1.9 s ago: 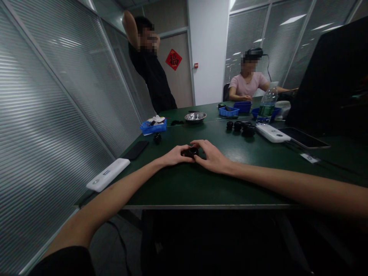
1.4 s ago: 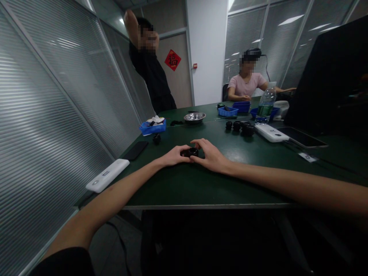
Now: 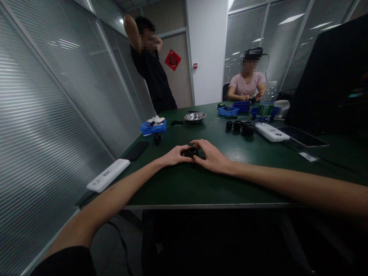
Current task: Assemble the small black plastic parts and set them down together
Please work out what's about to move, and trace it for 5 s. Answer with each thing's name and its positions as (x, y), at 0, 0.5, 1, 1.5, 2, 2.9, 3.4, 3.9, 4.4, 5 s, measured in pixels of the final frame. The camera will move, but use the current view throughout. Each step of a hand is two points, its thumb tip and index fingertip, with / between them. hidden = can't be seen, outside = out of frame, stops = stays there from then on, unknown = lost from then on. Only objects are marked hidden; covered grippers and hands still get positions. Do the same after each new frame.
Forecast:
right hand: (194, 157)/(190, 144) (194, 157)/(190, 144) (194, 157)/(191, 144) (193, 157)/(191, 144) (194, 157)/(190, 144) (194, 157)/(189, 144) (193, 157)/(190, 148) (194, 157)/(188, 150) stops

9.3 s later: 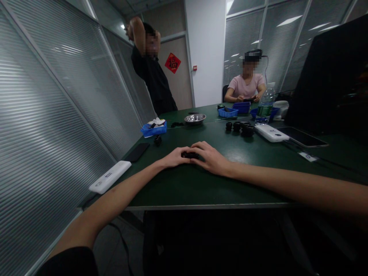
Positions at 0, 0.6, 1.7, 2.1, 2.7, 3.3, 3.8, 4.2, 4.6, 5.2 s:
left hand: (194, 162)/(197, 155) (195, 163)/(196, 156) (194, 163)/(197, 154) (194, 163)/(197, 155) (195, 163)/(197, 155) (195, 163)/(197, 154) (195, 163)/(197, 154) (195, 163)/(197, 154) (195, 162)/(197, 154) (195, 163)/(199, 146)

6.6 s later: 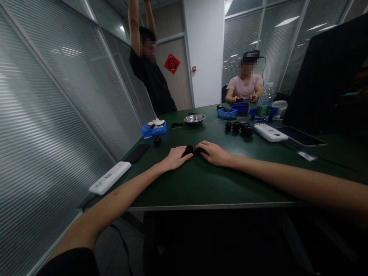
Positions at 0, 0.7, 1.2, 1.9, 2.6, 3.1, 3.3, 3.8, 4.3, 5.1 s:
round black plastic part: (189, 150) (189, 150) (190, 148) (191, 152) (189, 153) (168, 141) (168, 140) (167, 140) (163, 140) (162, 139)
small black plastic cap: (199, 151) (198, 151) (200, 146) (198, 142) hidden hidden hidden hidden hidden hidden
left hand: (192, 154)/(191, 151) (193, 155)/(191, 151) (192, 154)/(193, 144) (195, 157)/(193, 152) (194, 158)/(194, 150) (172, 145)/(168, 140) (172, 145)/(165, 134) (183, 149)/(179, 144) (178, 148)/(176, 144) (179, 148)/(176, 144)
right hand: (201, 153)/(195, 150) (201, 154)/(194, 150) (202, 141)/(196, 143) (200, 145)/(197, 139) (197, 157)/(187, 147) (199, 159)/(188, 144) (199, 159)/(188, 144) (198, 159)/(188, 146) (198, 160)/(189, 153) (243, 123)/(249, 125)

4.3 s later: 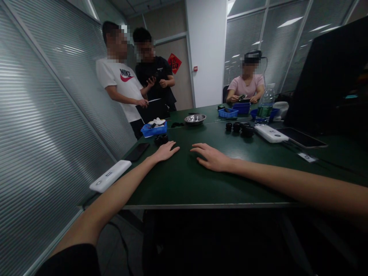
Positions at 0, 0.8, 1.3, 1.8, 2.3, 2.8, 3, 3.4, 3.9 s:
round black plastic part: (248, 133) (248, 133) (246, 132) (246, 133) (203, 152) (199, 154) stops
left hand: (179, 147)/(176, 143) (180, 148)/(177, 144) (179, 147)/(176, 143) (179, 148)/(177, 144) (193, 161)/(195, 152) (198, 165)/(201, 157) (197, 165)/(201, 159) (198, 165)/(200, 157) (196, 163)/(200, 153)
right hand: (198, 159)/(190, 152) (244, 124)/(250, 126) (244, 128)/(250, 130) (243, 129)/(251, 129) (201, 150)/(203, 152) (196, 155)/(193, 149) (195, 158)/(193, 151) (194, 162)/(192, 151) (194, 161)/(191, 151)

